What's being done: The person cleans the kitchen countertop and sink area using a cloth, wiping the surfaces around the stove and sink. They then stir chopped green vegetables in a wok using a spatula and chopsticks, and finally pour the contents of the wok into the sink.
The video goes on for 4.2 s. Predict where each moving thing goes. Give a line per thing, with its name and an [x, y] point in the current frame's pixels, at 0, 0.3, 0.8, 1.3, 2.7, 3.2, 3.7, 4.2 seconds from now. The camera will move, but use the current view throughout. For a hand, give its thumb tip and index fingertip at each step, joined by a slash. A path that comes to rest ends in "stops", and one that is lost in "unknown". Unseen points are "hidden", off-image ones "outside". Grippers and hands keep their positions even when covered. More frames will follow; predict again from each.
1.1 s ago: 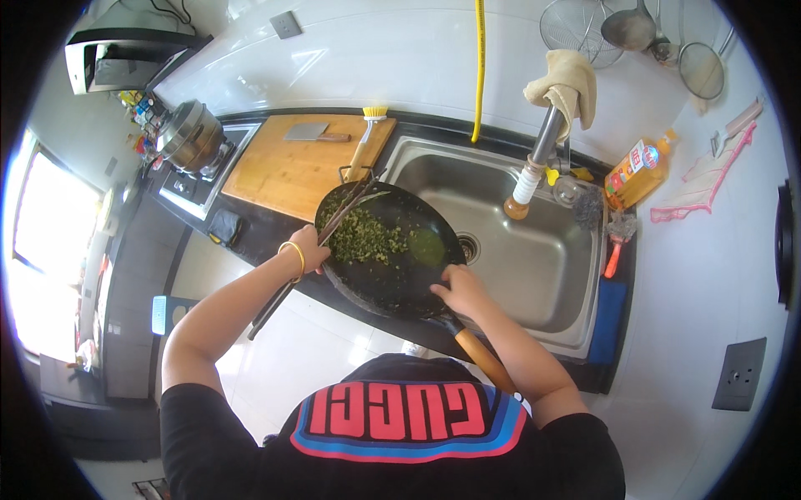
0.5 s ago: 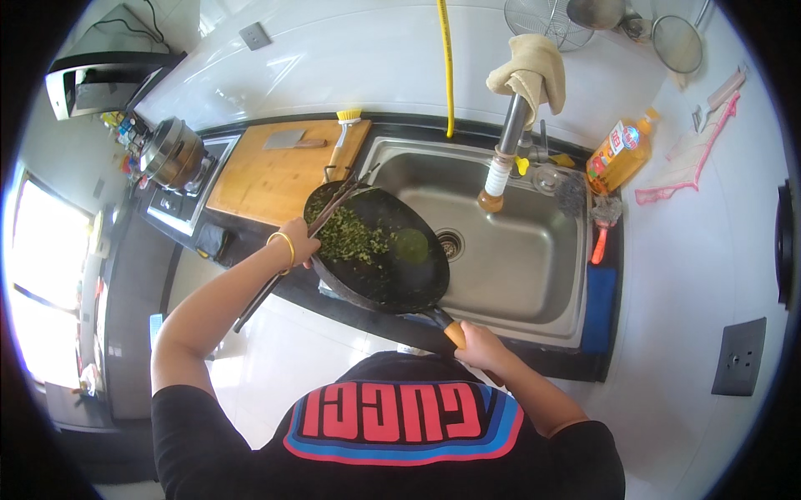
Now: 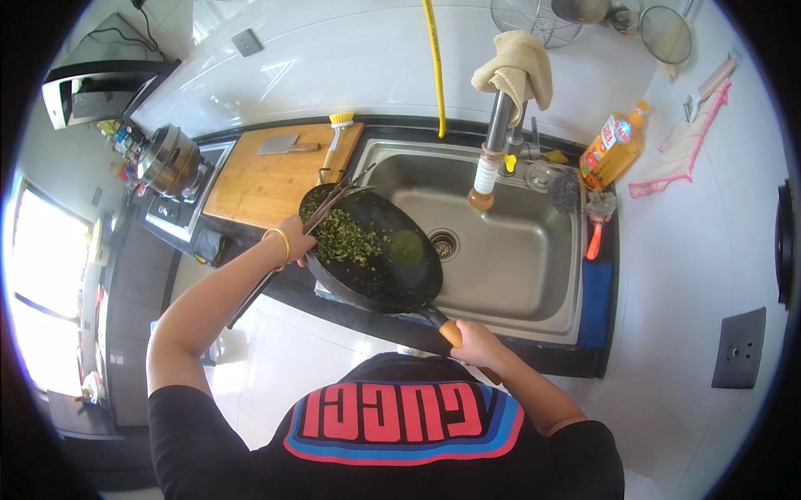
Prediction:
black wok with wooden handle and chopped greens: [372, 249] [372, 246] [377, 243] [382, 242] [394, 240] stops
long spatula and chopsticks bundle: [305, 229] [306, 224] [314, 214] [323, 209] [340, 198] [341, 197] [345, 195] [348, 194]
left hand: [309, 239]/[300, 248] [311, 235]/[301, 244] [319, 226]/[308, 236] [327, 221]/[316, 228] [344, 210]/[330, 220] [345, 209]/[333, 216] [349, 206]/[334, 215] [352, 205]/[336, 213]

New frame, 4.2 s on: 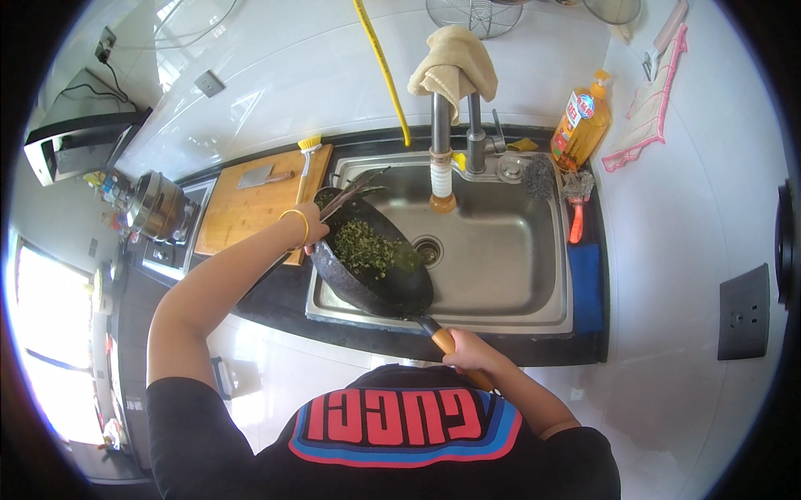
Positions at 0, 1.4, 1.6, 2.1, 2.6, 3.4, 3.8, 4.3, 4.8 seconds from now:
long spatula and chopsticks bundle: [318, 217] [324, 213] [325, 213] [326, 213] [328, 212] stops

